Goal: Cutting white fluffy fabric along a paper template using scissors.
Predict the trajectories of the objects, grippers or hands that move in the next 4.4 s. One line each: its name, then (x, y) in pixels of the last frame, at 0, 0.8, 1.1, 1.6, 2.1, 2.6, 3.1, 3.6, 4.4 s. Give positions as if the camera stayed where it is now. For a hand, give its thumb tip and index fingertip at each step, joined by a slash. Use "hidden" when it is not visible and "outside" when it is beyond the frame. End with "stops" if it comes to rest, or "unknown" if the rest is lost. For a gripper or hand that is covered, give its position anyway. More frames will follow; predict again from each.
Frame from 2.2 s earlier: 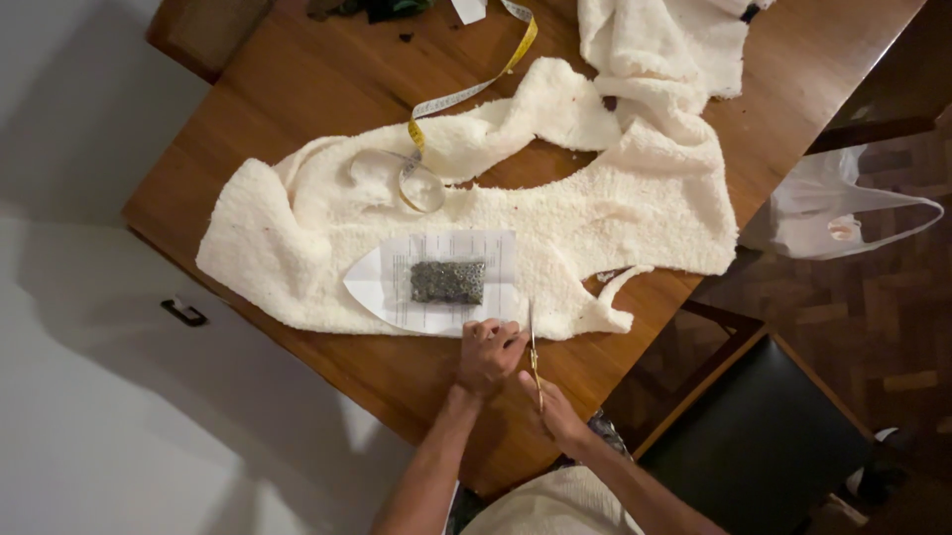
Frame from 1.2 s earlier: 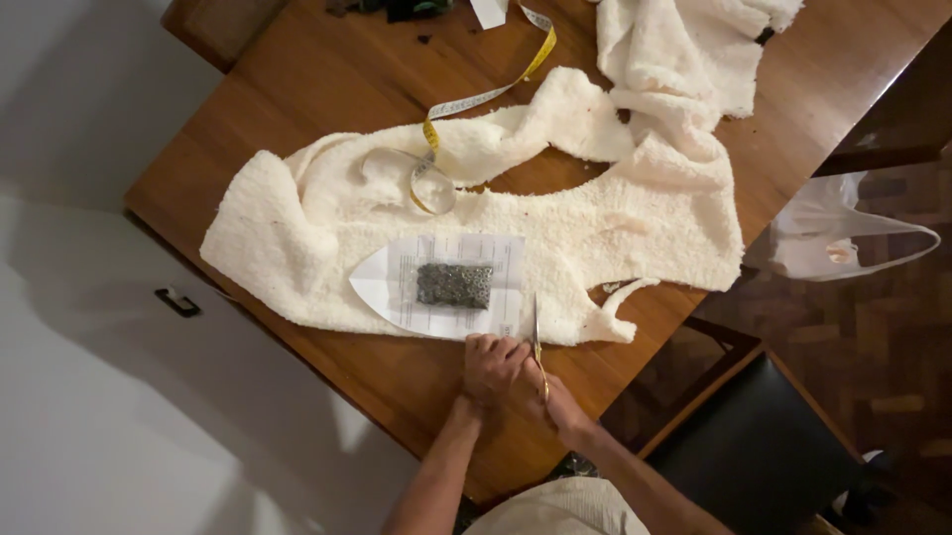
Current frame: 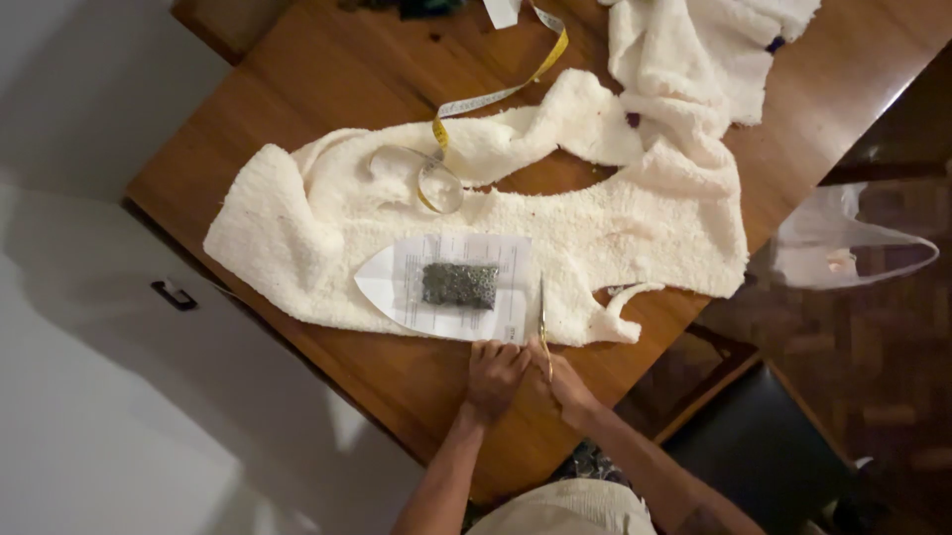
gold-handled metal scissors: (543, 330) (542, 325) (537, 322) (535, 315) (536, 304) (537, 298) (539, 290) (539, 282) (541, 271)
left hand: (525, 363)/(529, 351) (526, 372)/(529, 353) (538, 381)/(534, 348) (537, 382)/(537, 346) (540, 386)/(537, 347) (543, 378)/(538, 344) (544, 374)/(536, 343) (552, 372)/(537, 342) (553, 370)/(537, 335)
right hand: (539, 343)/(536, 374) (538, 337)/(543, 369) (537, 329)/(541, 365) (527, 327)/(528, 360) (528, 321)/(521, 340) (531, 316)/(528, 341) (538, 301)/(528, 342) (536, 291)/(527, 331) (537, 284)/(540, 318)

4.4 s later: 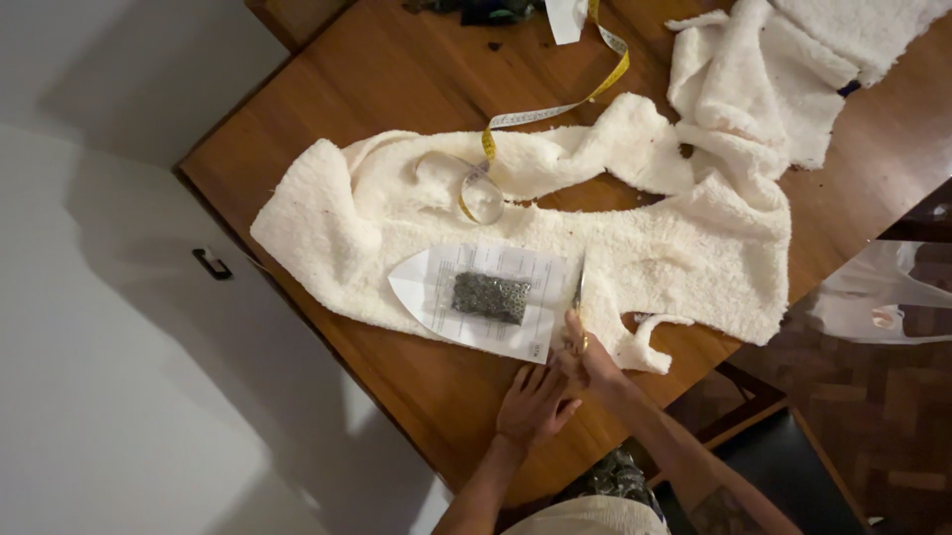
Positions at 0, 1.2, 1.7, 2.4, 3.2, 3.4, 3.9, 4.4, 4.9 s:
gold-handled metal scissors: (577, 300) (579, 280) (578, 275) (580, 269) (592, 273) (611, 266) (630, 251) (639, 243) (640, 241)
left hand: (576, 401)/(565, 364) (577, 397)/(567, 358) (575, 395)/(565, 355) (576, 396)/(567, 353) (580, 394)/(570, 352) (587, 395)/(576, 356) (604, 342)/(583, 330) (603, 268)/(583, 261) (598, 262)/(582, 257)
right hand: (572, 313)/(570, 348) (574, 292)/(566, 323) (577, 285)/(579, 322) (569, 284)/(582, 317) (598, 281)/(601, 316) (622, 273)/(641, 306) (641, 259)/(666, 271) (648, 242)/(676, 255) (654, 237)/(680, 252)

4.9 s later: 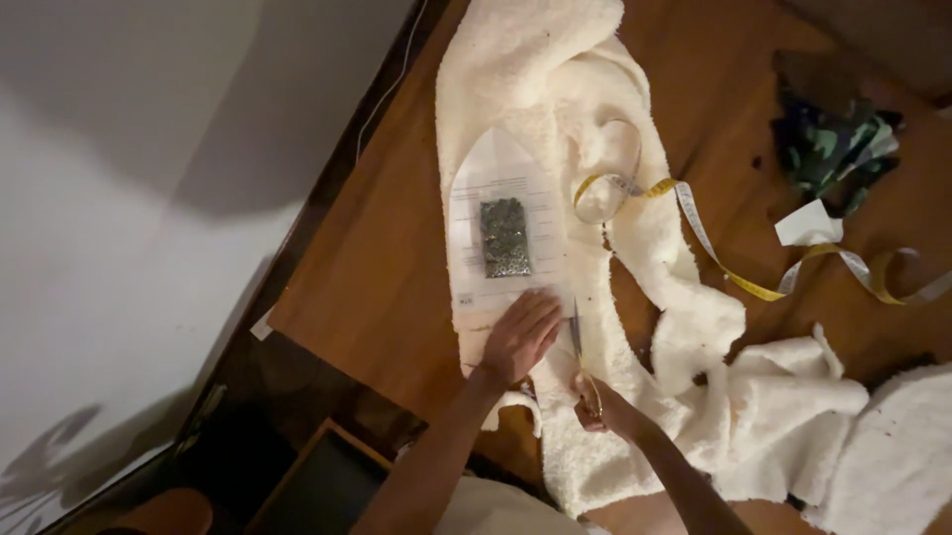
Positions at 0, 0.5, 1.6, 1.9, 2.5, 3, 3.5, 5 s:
gold-handled metal scissors: (580, 361) (580, 357) (576, 346) (577, 344) (576, 337) (575, 329) (575, 325) (573, 298)
left hand: (556, 325)/(558, 308) (557, 321)/(558, 307) (529, 309)/(530, 305) (560, 328)/(560, 312) (561, 330)/(561, 313) (559, 329)/(561, 319) stops
right hand: (588, 373)/(578, 401) (597, 362)/(584, 402) (577, 368)/(571, 390) (576, 366)/(572, 388) (574, 358)/(573, 381) (570, 352)/(574, 374) (572, 350)/(572, 366) (572, 308)/(574, 340)

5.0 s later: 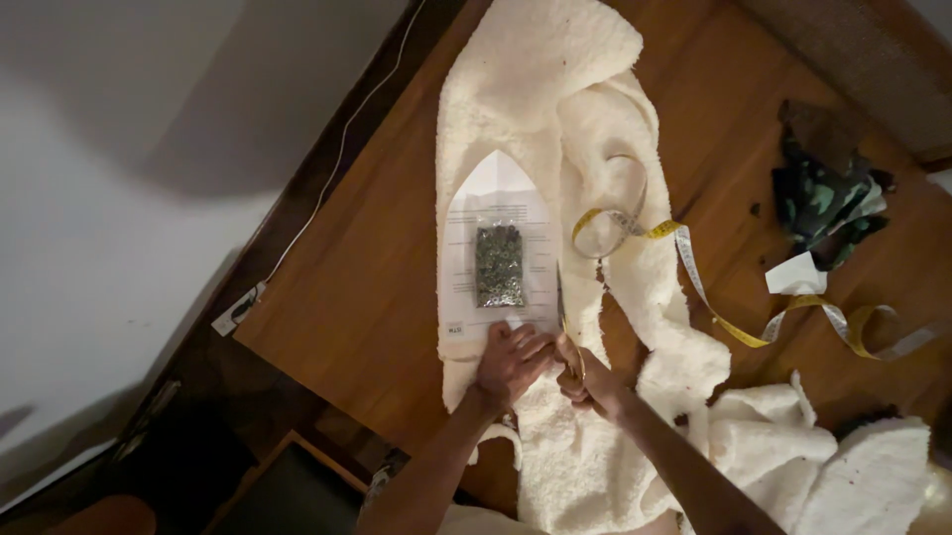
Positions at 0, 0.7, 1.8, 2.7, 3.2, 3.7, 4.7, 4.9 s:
gold-handled metal scissors: (565, 327) (566, 317) (567, 298) (568, 280) (568, 275) (573, 271) (573, 251) (580, 257)
left hand: (550, 359)/(551, 352) (550, 361)/(550, 353) (550, 363)/(556, 348) (548, 364)/(553, 349) (548, 368)/(553, 353) (548, 369)/(553, 355) (550, 374)/(553, 359) (550, 379)/(553, 365)
right hand: (564, 337)/(562, 369) (560, 336)/(556, 359) (568, 312)/(566, 344) (569, 298)/(566, 321) (566, 288)/(567, 315) (569, 280)/(577, 310) (580, 265)/(593, 296) (583, 278)/(591, 301)

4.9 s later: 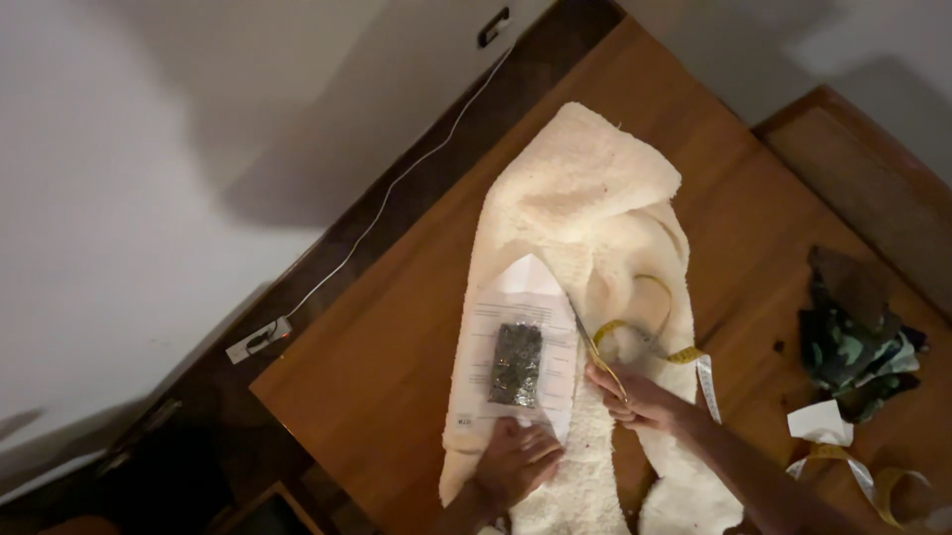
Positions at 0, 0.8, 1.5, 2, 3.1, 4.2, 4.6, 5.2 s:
gold-handled metal scissors: (591, 345) (586, 326) (586, 324) (581, 314) (582, 299) (573, 273) (569, 268) (564, 262)
left hand: (555, 468)/(559, 454) (555, 461)/(560, 447) (556, 463)/(559, 447) (577, 428)/(571, 401) (560, 319)/(530, 251) stops
right hand: (593, 366)/(599, 390) (590, 341)/(606, 371) (585, 335)/(596, 356) (582, 333)/(590, 351) (586, 315)/(588, 336) (575, 292)/(596, 309) (575, 286)/(591, 304) (568, 280)/(589, 297)

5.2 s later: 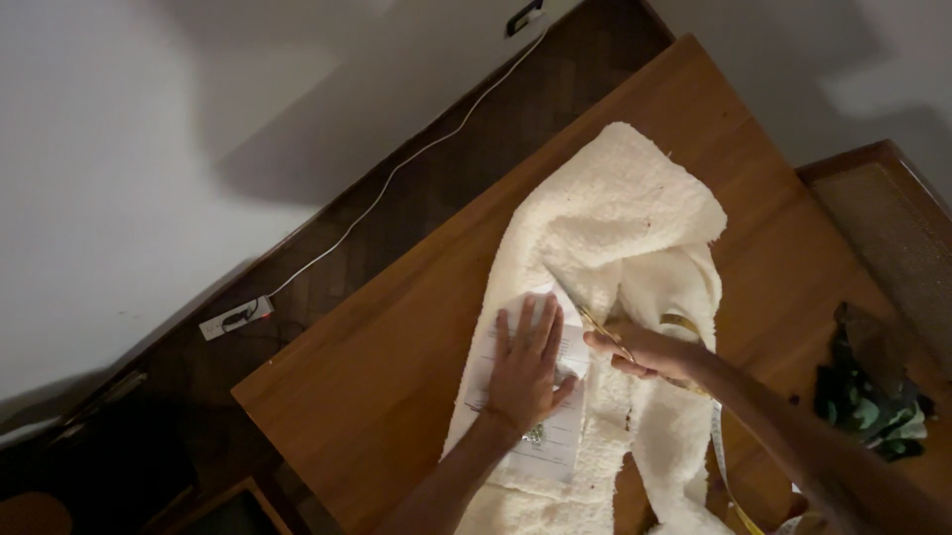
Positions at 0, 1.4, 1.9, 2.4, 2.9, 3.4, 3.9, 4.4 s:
gold-handled metal scissors: (586, 317) (579, 303) (585, 313) (521, 410) (469, 488) (395, 484) (384, 472) (371, 455)
left hand: (573, 382)/(556, 309) (575, 386)/(556, 310) (574, 387)/(555, 314) (553, 399)/(532, 328) (404, 390)/(404, 384) (388, 391)/(395, 377) (383, 398)/(399, 400) (382, 382)/(394, 391)

